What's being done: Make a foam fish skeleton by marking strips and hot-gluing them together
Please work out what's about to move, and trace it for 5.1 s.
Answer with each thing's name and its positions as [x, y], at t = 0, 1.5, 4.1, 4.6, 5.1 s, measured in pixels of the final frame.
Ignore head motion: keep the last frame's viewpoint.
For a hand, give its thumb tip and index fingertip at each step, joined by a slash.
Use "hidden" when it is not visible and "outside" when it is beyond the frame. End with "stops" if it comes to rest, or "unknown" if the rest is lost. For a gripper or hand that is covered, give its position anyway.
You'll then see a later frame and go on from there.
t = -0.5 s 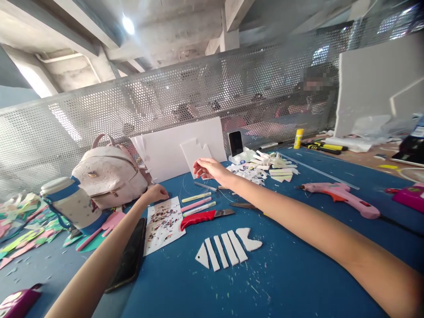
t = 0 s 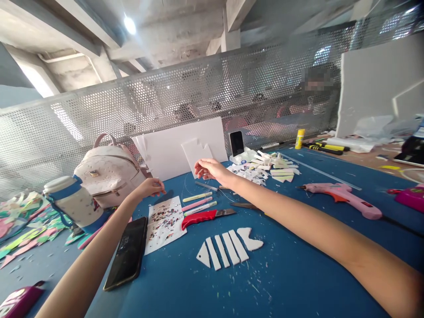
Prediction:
clear fishing line: hidden [184, 173] [231, 221] [230, 220] [234, 219]
left hand: [167, 187]/[166, 187] [173, 174]/[174, 175] unknown

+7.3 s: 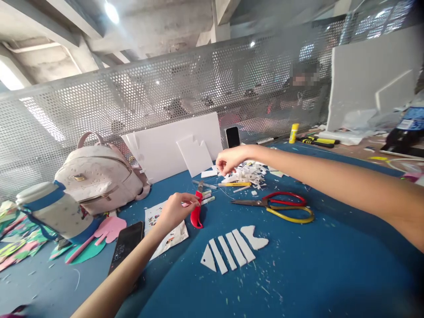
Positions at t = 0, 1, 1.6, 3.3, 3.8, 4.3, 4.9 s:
clear fishing line: [213, 184] [203, 157] [215, 194] [236, 211] [238, 226] [232, 222] [235, 217]
left hand: [201, 202]/[198, 204] [189, 178]/[189, 181] [217, 201]/[220, 204] unknown
right hand: [221, 177]/[219, 175] [218, 130]/[217, 132] [224, 201]/[213, 190] [246, 228]/[248, 230] [251, 223]/[253, 226] [256, 208]/[259, 215] [254, 206]/[254, 212]

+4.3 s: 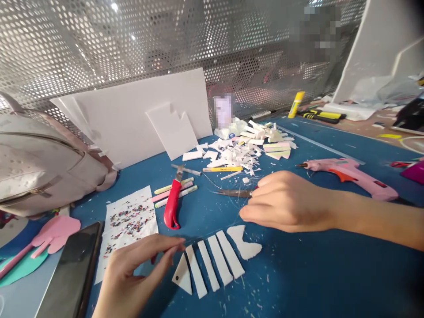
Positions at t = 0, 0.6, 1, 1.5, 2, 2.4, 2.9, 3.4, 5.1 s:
clear fishing line: [215, 231] [219, 224] [235, 224] [215, 241] [212, 254] [210, 250] [211, 252] [214, 238] [213, 247]
left hand: [174, 247]/[184, 246] [184, 246]/[194, 234] [221, 228]/[226, 207] [176, 249]/[183, 250] [164, 271]/[173, 266] [162, 275]/[175, 267] [165, 272]/[174, 270] [170, 255]/[184, 244] unknown
right hand: [250, 209]/[252, 216] [247, 208]/[246, 214] [245, 214]/[246, 215] [248, 229]/[248, 229] [250, 229]/[250, 236] [252, 238]/[254, 240] [250, 234]/[259, 237] [251, 229]/[250, 232] [251, 224]/[248, 230]

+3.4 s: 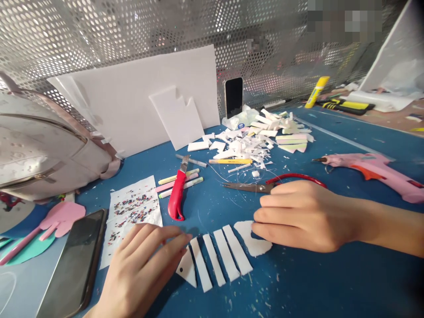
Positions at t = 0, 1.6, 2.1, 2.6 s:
clear fishing line: [222, 233] [219, 242] [222, 243] [229, 221]
right hand: [265, 227]/[261, 230] [262, 222]/[259, 227] [263, 229]/[260, 232] [258, 216]/[254, 219]

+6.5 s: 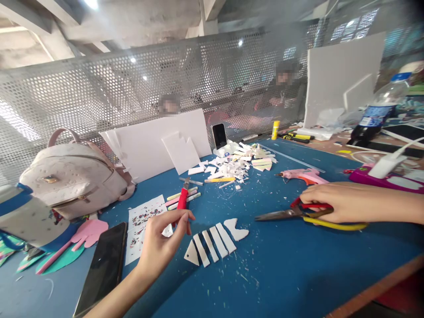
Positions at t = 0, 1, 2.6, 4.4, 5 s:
clear fishing line: [195, 219] [193, 251] [192, 253] [190, 241] [190, 241]
left hand: [189, 215]/[194, 225] [179, 254]/[192, 253] [180, 256]/[192, 254] [181, 240]/[187, 243] [181, 240]/[188, 243]

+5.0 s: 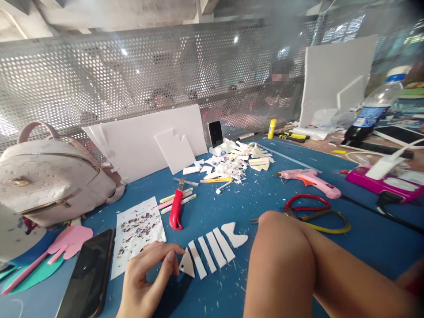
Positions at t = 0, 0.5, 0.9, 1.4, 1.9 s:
clear fishing line: [185, 253] [179, 251] [175, 249] [194, 234] [203, 234]
left hand: [174, 253]/[182, 255] [173, 252]/[175, 260] [175, 252]/[182, 267] [176, 248]/[188, 245] [173, 248]/[180, 248]

